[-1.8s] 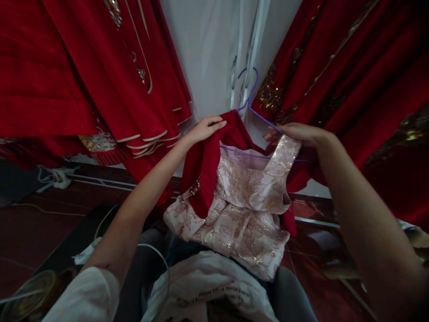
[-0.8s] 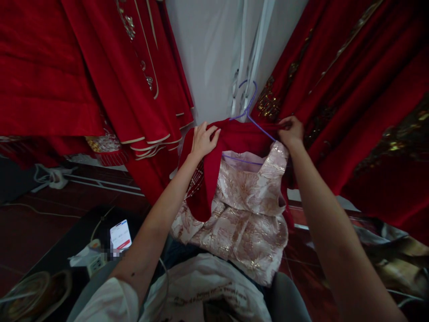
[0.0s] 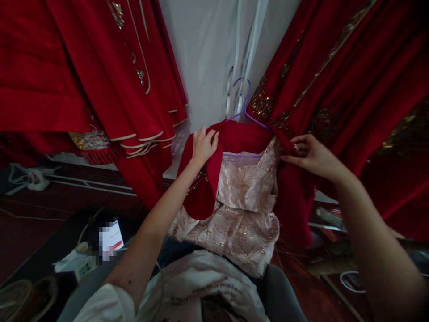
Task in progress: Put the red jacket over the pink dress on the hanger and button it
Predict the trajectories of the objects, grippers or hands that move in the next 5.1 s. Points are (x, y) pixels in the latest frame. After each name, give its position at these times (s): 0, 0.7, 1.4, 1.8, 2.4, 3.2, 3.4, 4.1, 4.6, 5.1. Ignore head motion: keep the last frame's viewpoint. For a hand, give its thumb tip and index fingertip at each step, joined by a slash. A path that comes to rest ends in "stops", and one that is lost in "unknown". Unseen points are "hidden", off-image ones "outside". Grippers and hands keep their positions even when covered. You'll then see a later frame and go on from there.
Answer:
red jacket: (238, 140) (235, 143) (237, 173) (236, 175) (236, 172) (237, 174) (236, 174) (235, 164) (234, 169) (231, 168)
pink brocade dress: (233, 213) (226, 230) stops
left hand: (218, 135)/(216, 135) (217, 136)/(215, 137) (232, 156)/(233, 151) (231, 161)/(229, 155) (232, 162)/(235, 159) (238, 161)/(234, 161) (238, 162)/(234, 162) (240, 180)/(239, 169) (209, 173)/(200, 164) (209, 170)/(204, 163)
right hand: (286, 155)/(293, 142) (235, 155)/(240, 153) (236, 157)/(239, 154) (237, 163)/(240, 153) (240, 156)/(239, 149) (241, 159)/(241, 151) (240, 160)/(240, 152) (234, 185)/(239, 160) (264, 181)/(265, 166) (224, 186)/(217, 179)

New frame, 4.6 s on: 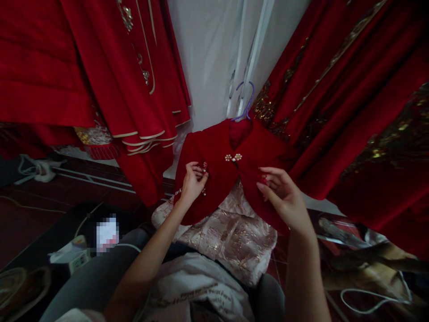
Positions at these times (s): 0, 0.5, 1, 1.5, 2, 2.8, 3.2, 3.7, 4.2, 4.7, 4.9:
left hand: (206, 174)/(198, 165) (206, 171)/(202, 164) (208, 171)/(206, 168) (206, 173)/(205, 168) (207, 174)/(206, 170) (203, 193)/(205, 188) (205, 204)/(207, 193) (205, 201)/(207, 192) (206, 195)/(205, 193) (203, 194)/(204, 191) (192, 190)/(194, 187)
right hand: (260, 185)/(261, 170) (220, 188)/(213, 181) (213, 170)/(210, 166) (210, 173)/(211, 168) (210, 169)/(210, 167) (229, 195)/(225, 194) (221, 196)/(224, 195) (215, 196)/(215, 192) (210, 191)/(211, 193) (213, 193)/(212, 193) (230, 183)/(229, 184)

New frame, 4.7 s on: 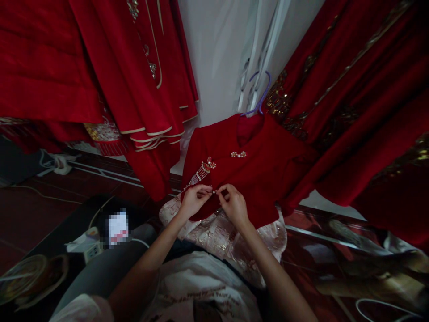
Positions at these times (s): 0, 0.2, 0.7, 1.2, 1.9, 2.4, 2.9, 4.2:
red jacket: (239, 168) (236, 170) (238, 169) (238, 170) (238, 172) (240, 172) (243, 174) (247, 142)
pink brocade dress: (225, 236) (225, 236) (225, 236) (225, 236) (225, 236) (225, 236) (225, 236) (237, 206)
left hand: (211, 193)/(212, 189) (200, 188)/(202, 186) (216, 197)/(216, 194) (216, 196)/(215, 196) (212, 168)/(215, 165) (225, 163)/(230, 158) (245, 158)/(246, 158) (200, 134)/(200, 138)
right hand: (222, 192)/(220, 192) (241, 183)/(240, 184) (226, 198)/(224, 192) (223, 198)/(222, 194) (225, 200)/(223, 197) (227, 200)/(224, 198) (228, 200)/(225, 199) (309, 133)/(311, 152)

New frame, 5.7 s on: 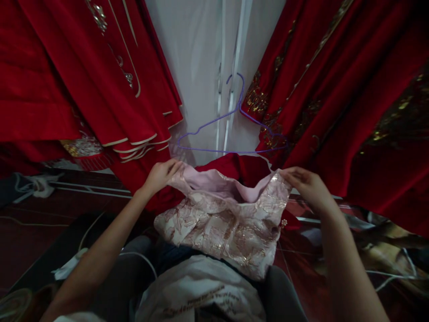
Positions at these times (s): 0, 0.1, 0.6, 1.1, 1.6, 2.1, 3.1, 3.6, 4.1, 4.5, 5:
red jacket: (235, 167) (235, 167) (235, 167) (235, 167) (235, 167) (235, 167) (235, 167) (178, 188) (175, 185) (156, 164) (186, 152)
pink brocade dress: (225, 215) (226, 221) (231, 219) (233, 220) (231, 218) (227, 213) (222, 205) (223, 202) (223, 202) (222, 203) (227, 207)
purple wire hanger: (238, 111) (238, 111) (229, 109) (227, 108) (232, 108) (237, 109) (238, 108) (238, 108) (237, 108) (238, 108) (233, 108)
left hand: (181, 164)/(181, 167) (194, 169)/(193, 172) (227, 168)/(225, 169) (222, 169)/(219, 171) (234, 173)/(233, 174) (209, 156)/(210, 160) (193, 124)/(193, 129) (194, 170)/(192, 167) (183, 169)/(181, 171) (156, 99)/(158, 111) (232, 121)/(237, 121)
right hand: (280, 174)/(279, 174) (277, 170)/(276, 170) (286, 170)/(287, 169) (295, 166)/(295, 164) (274, 136)/(273, 135) (270, 136)/(270, 139) (273, 135)/(274, 138) (271, 135)/(272, 141) (271, 135)/(271, 141) (273, 133)/(274, 139) (268, 136)/(270, 141)

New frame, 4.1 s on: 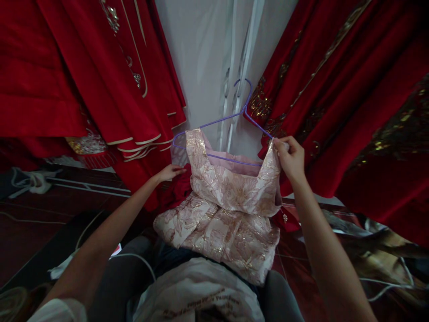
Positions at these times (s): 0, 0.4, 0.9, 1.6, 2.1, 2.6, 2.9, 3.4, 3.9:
red jacket: (178, 186) (168, 165) (194, 155) (211, 165) (212, 170) (218, 163) (225, 162) (228, 171) (231, 172)
pink brocade dress: (227, 206) (225, 206) (231, 211) (234, 213) (232, 217) (228, 216) (228, 219) (223, 238) (223, 238)
left hand: (186, 170)/(184, 172) (166, 101)/(167, 113) (242, 127)/(245, 126) (217, 124)/(214, 123) (211, 117)/(214, 123) (219, 134)/(210, 127) (218, 133)/(210, 127) (222, 137)/(212, 130) (236, 137)/(220, 117)
right hand: (276, 141)/(276, 146) (279, 139)/(279, 144) (275, 142)/(276, 147) (248, 133)/(251, 142) (235, 138)/(239, 140) (265, 137)/(262, 129) (320, 144)/(307, 138) (250, 173)/(248, 167) (238, 169)/(246, 159)

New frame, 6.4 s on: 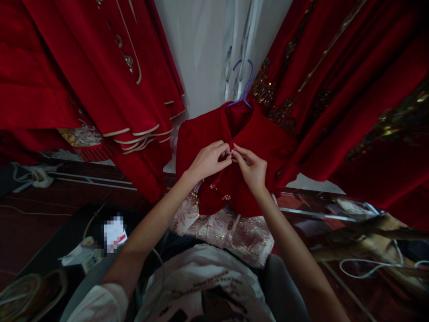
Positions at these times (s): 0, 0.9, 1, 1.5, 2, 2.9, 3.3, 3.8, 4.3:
red jacket: (229, 168) (230, 167) (231, 166) (232, 163) (232, 163) (230, 159) stops
left hand: (230, 157)/(228, 158) (231, 156)/(230, 156) (233, 155)/(234, 155) (222, 162)/(224, 158) (214, 169)/(206, 163) (211, 160)/(210, 158) (210, 162)/(211, 158) (215, 188)/(216, 181) (217, 198)/(219, 186)
right hand: (235, 155)/(234, 145) (233, 155)/(232, 144) (234, 154)/(233, 142) (250, 173)/(251, 158) (257, 193)/(257, 170) (214, 161)/(216, 154) (215, 159)/(214, 154) (235, 179)/(232, 179) (227, 193)/(227, 183)

